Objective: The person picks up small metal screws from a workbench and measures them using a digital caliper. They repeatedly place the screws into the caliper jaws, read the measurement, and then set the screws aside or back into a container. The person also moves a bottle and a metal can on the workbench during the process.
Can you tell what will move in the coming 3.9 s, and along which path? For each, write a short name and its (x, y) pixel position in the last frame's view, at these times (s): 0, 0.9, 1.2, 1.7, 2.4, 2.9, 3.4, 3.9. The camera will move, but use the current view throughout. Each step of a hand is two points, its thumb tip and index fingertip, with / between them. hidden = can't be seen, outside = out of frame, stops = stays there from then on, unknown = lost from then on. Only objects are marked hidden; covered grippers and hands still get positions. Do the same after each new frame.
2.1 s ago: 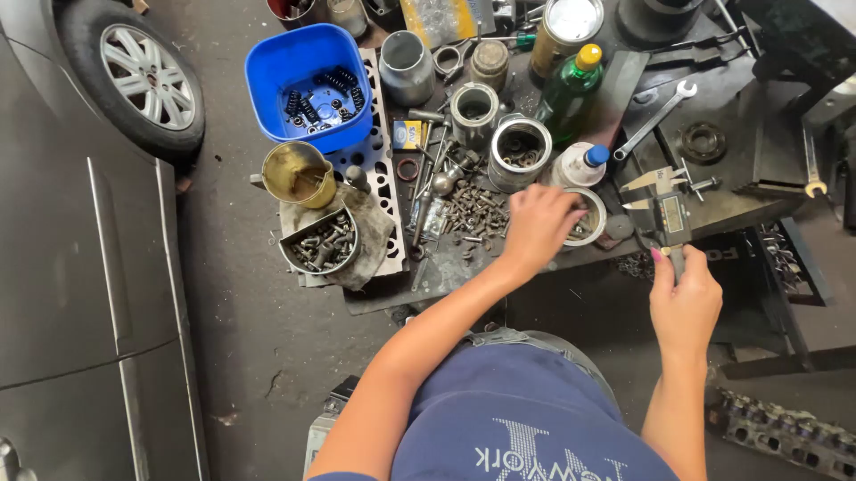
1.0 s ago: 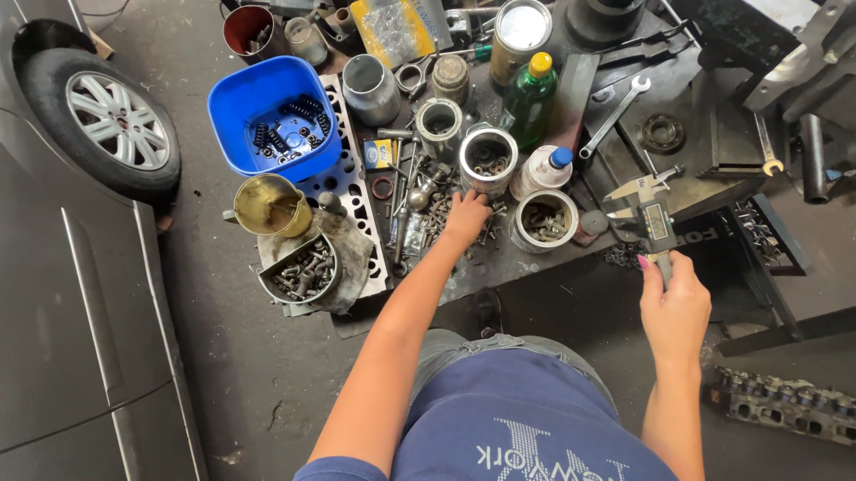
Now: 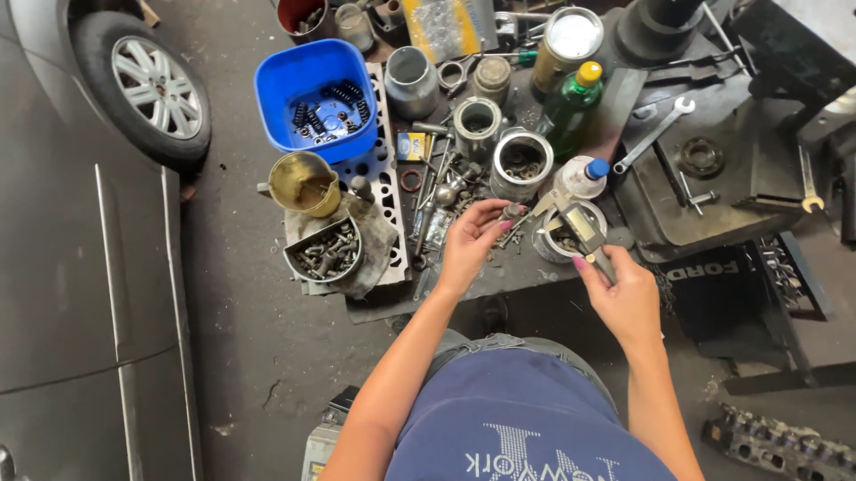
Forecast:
digital caliper: (583, 227) (572, 223) (567, 223) (563, 222) (560, 223) (672, 229) (678, 244) (682, 245)
short metal bolt: (512, 212) (521, 228) (522, 230) (519, 233) (515, 232) hidden hidden hidden
left hand: (510, 223)/(506, 199) (529, 240)/(521, 219) (526, 240)/(521, 223) (522, 242)/(517, 222) (514, 239)/(512, 222) (573, 240)/(572, 226) (480, 219)/(495, 209) (488, 212)/(490, 209)
right hand: (574, 264)/(596, 256) (573, 263)/(593, 255) (568, 261)/(594, 252) (570, 255)/(602, 251) (568, 257)/(598, 248) (661, 266)/(687, 268) (665, 279)/(690, 281) (667, 280)/(689, 286)

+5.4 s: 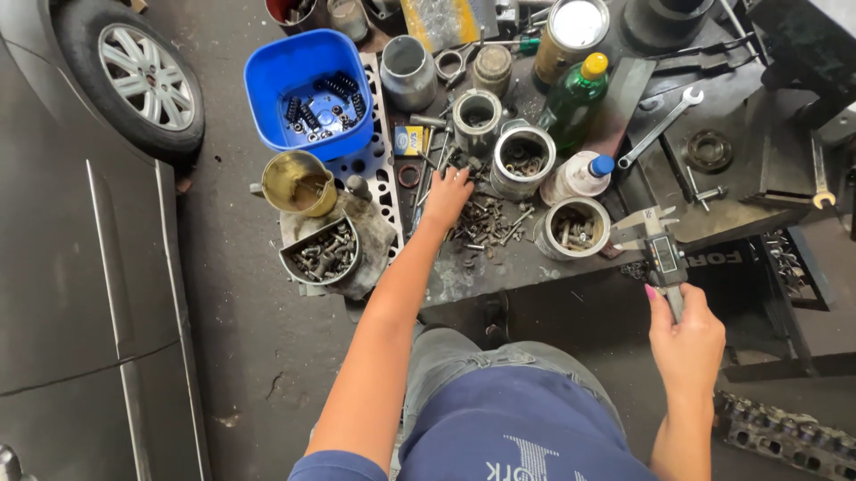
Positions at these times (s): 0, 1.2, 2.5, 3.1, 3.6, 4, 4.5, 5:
digital caliper: (665, 257) (655, 240) (665, 235) (615, 217) (538, 138) (542, 145) stops
left hand: (460, 194)/(468, 186) (446, 184)/(454, 145) (471, 186)/(470, 185) (548, 249)/(539, 233) (455, 282)/(448, 269) (436, 275)/(433, 266) (436, 255)/(433, 246) (432, 251)/(430, 239)
right hand: (652, 292)/(676, 295) (643, 276)/(665, 278) (656, 274)/(678, 273) (603, 262)/(629, 248) (532, 166)/(549, 161) (536, 178)/(550, 171) (540, 192)/(550, 174) (453, 205)/(450, 203)

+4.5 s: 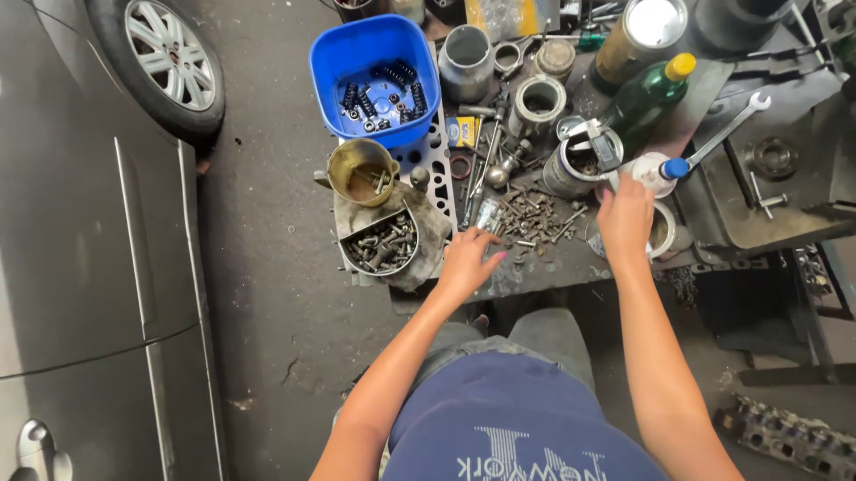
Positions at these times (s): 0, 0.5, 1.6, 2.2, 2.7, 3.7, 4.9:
digital caliper: (603, 150) (603, 151) (603, 151) (603, 151) (603, 151) (604, 152) (606, 192)
left hand: (502, 255)/(497, 245) (501, 251)/(496, 239) (505, 210)/(506, 205) (496, 233)/(497, 228) (494, 237)/(497, 233) (494, 208)/(493, 210) (512, 195)/(522, 174)
right hand: (609, 195)/(622, 178) (506, 203)/(504, 201) (669, 234)/(689, 224) (531, 218)/(518, 206) (526, 214)/(536, 194) (606, 195)/(627, 191) (597, 228)/(611, 241)

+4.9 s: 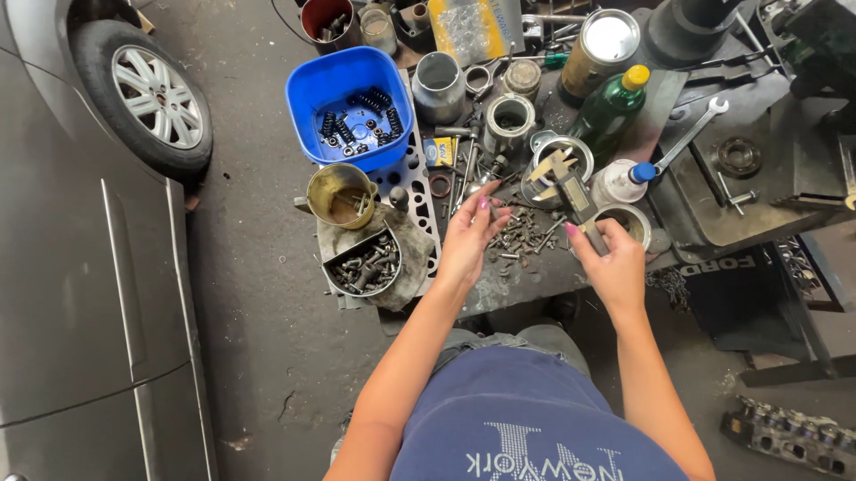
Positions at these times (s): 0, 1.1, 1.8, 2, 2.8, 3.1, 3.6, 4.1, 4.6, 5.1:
digital caliper: (576, 195) (559, 215) (560, 217) (559, 216) (571, 215) (583, 217) (736, 240) (693, 241) (697, 254) (722, 253)
small metal screw: (492, 200) (518, 219) (520, 220) (518, 223) (529, 223) (535, 218) hidden hidden hidden hidden
left hand: (484, 203)/(492, 183) (517, 227)/(508, 179) (519, 229)/(525, 198) (517, 230)/(513, 186) (531, 232)/(516, 187) (534, 224)/(529, 192) (625, 255)/(623, 232) (501, 221)/(493, 211) (515, 210)/(521, 204) (617, 237)/(630, 217)
right hand: (570, 230)/(585, 242) (560, 248)/(589, 260) (555, 251)/(609, 272) (553, 252)/(606, 272) (563, 250)/(614, 270) (579, 249)/(620, 269) (712, 270)/(725, 313) (674, 272)/(702, 319) (678, 285)/(702, 333) (697, 282)/(720, 334)

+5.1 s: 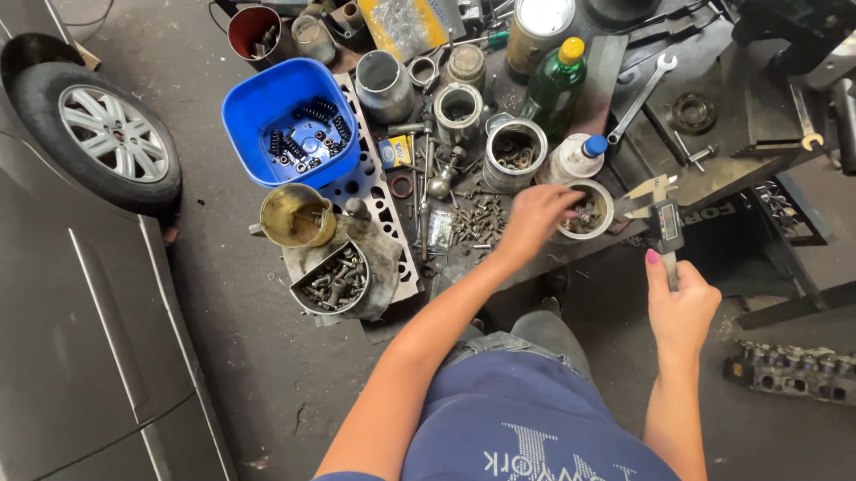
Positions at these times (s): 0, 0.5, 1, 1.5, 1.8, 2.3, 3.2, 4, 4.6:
digital caliper: (669, 223) (652, 221) (659, 223) (657, 222) (653, 224) (632, 235) (676, 170) (659, 149) (659, 149)
small metal screw: hidden hidden (494, 196) (586, 204) hidden hidden hidden hidden hidden
left hand: (575, 215)/(583, 194) (498, 241)/(499, 234) (488, 196)/(496, 189) (583, 205)/(586, 202) (579, 214)/(582, 196) (491, 253)/(487, 238) (530, 225)/(525, 207) (479, 267)/(471, 257) (480, 273)/(475, 264)
right hand: (652, 254)/(679, 302) (640, 252)/(670, 299) (645, 254)/(672, 302) (644, 253)/(672, 301) (639, 256)/(668, 302) (622, 266)/(649, 310) (666, 204)/(688, 215) (660, 179)/(710, 181) (493, 232)/(468, 214)

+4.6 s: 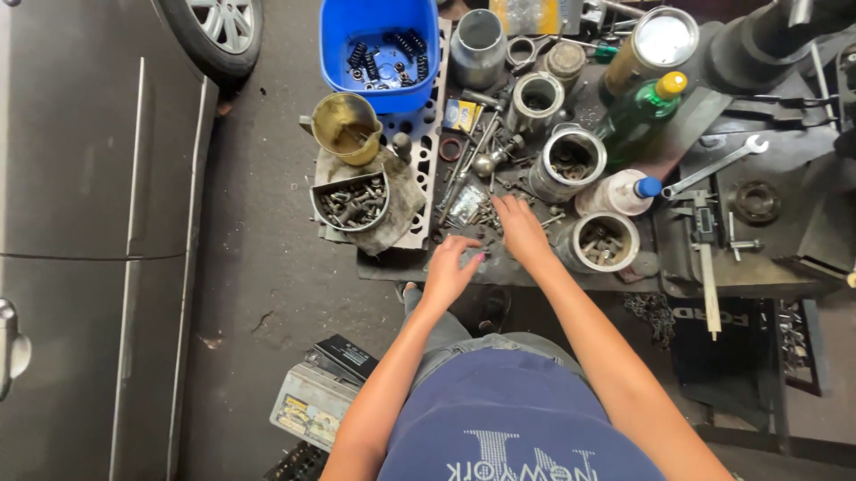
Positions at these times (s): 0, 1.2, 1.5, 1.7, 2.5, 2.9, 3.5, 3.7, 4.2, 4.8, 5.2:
digital caliper: (702, 220) (702, 220) (702, 220) (702, 220) (710, 220) (677, 205) (580, 192) (576, 195) (580, 198) stops
thin metal screw: hidden (500, 218) (521, 232) (520, 236) (520, 233) (537, 197) (524, 190) (521, 191) (521, 200) stops
left hand: (481, 256)/(480, 245) (494, 233)/(504, 216) (527, 241)/(527, 228) (533, 249)/(533, 231) (535, 249)/(535, 234) (540, 208)/(551, 193) (529, 199)/(530, 186) (528, 198)/(530, 186) (532, 207)/(533, 196) (528, 219)/(530, 198) (530, 215)/(531, 195)
right hand: (510, 227)/(496, 199) (492, 224)/(507, 195) (669, 229)/(675, 228) (676, 250)/(712, 252) (691, 240)/(718, 258) (657, 232)/(665, 240) (579, 229)/(595, 226) (575, 229)/(595, 226) (578, 232)/(611, 235) (578, 238)/(616, 241) (579, 240)/(617, 242)

